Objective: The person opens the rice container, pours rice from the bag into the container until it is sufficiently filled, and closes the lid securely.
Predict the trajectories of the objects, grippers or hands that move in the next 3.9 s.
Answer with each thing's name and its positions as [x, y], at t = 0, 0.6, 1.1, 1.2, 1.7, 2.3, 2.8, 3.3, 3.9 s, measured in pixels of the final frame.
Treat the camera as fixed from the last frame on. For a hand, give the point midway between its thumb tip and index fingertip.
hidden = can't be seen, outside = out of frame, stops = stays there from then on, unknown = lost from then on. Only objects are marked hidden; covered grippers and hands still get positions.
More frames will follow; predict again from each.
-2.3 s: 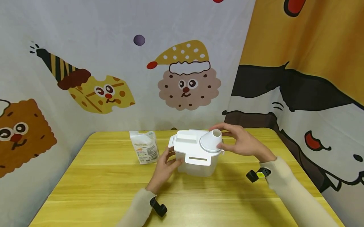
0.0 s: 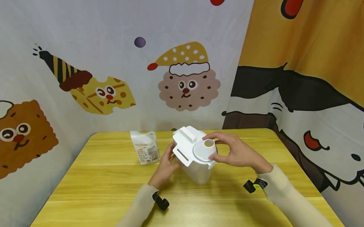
right hand: [208, 149] [204, 152] [204, 153] [204, 154] [202, 162] [202, 159] stops

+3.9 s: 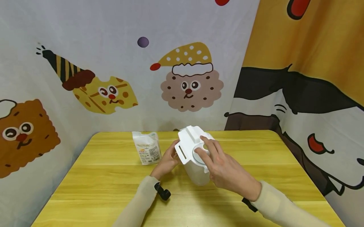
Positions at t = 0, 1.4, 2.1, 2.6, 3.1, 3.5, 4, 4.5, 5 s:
white container lid with spout: [194, 147] [197, 149] [197, 149] [197, 149] [197, 149] [197, 150] [197, 149] [198, 149] [202, 142]
right hand: [207, 161] [202, 150] [201, 129] [193, 130] [192, 134] [192, 134] [192, 135] [193, 132] [201, 126]

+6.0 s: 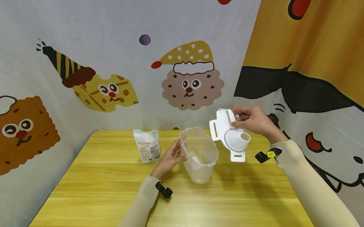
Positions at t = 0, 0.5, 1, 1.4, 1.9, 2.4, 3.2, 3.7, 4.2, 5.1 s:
white container lid with spout: [230, 133] [236, 140] [241, 151] [241, 157] stops
right hand: [232, 118] [239, 126] [240, 138] [239, 143] [239, 145] [239, 143] [231, 138] [220, 148] [213, 153] [208, 155]

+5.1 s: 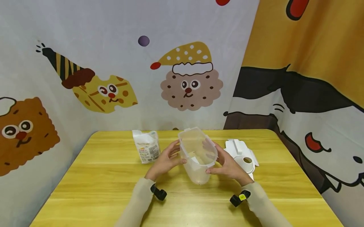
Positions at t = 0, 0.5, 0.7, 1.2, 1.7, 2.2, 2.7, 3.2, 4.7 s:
left hand: [184, 150] [181, 152] [178, 153] [166, 149] [145, 138] [140, 140] [147, 147] [149, 150] [148, 153]

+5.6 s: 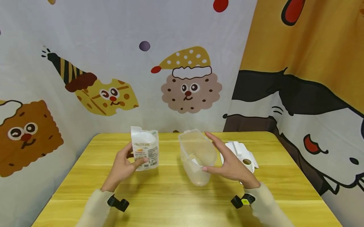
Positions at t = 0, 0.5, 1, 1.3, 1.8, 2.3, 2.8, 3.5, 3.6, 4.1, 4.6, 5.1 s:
white printed rice bag: [145, 148] [147, 145] [147, 143] [148, 142] [151, 143] [154, 144] [157, 143] [160, 141] [161, 141] [164, 140] [167, 139] [170, 138]
left hand: [147, 151] [147, 150] [146, 148] [147, 147] [150, 149] [152, 149] [155, 147] [151, 146] [151, 146] [153, 143] [156, 140] [159, 138]
right hand: [206, 151] [190, 149] [170, 154] [165, 153] [160, 151] [158, 151] [160, 150] [162, 148] [163, 147] [163, 146] [164, 145] [166, 144]

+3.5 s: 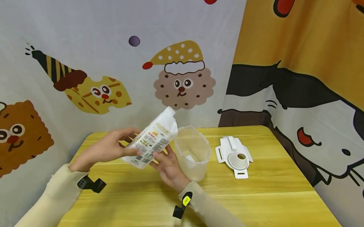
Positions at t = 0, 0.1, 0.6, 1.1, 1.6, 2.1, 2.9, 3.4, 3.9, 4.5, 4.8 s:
white printed rice bag: [152, 139] [153, 139] [156, 138] [159, 137] stops
left hand: [144, 144] [144, 144] [146, 141] [148, 138] [151, 136] [153, 134] [154, 134] [154, 134] [151, 136] stops

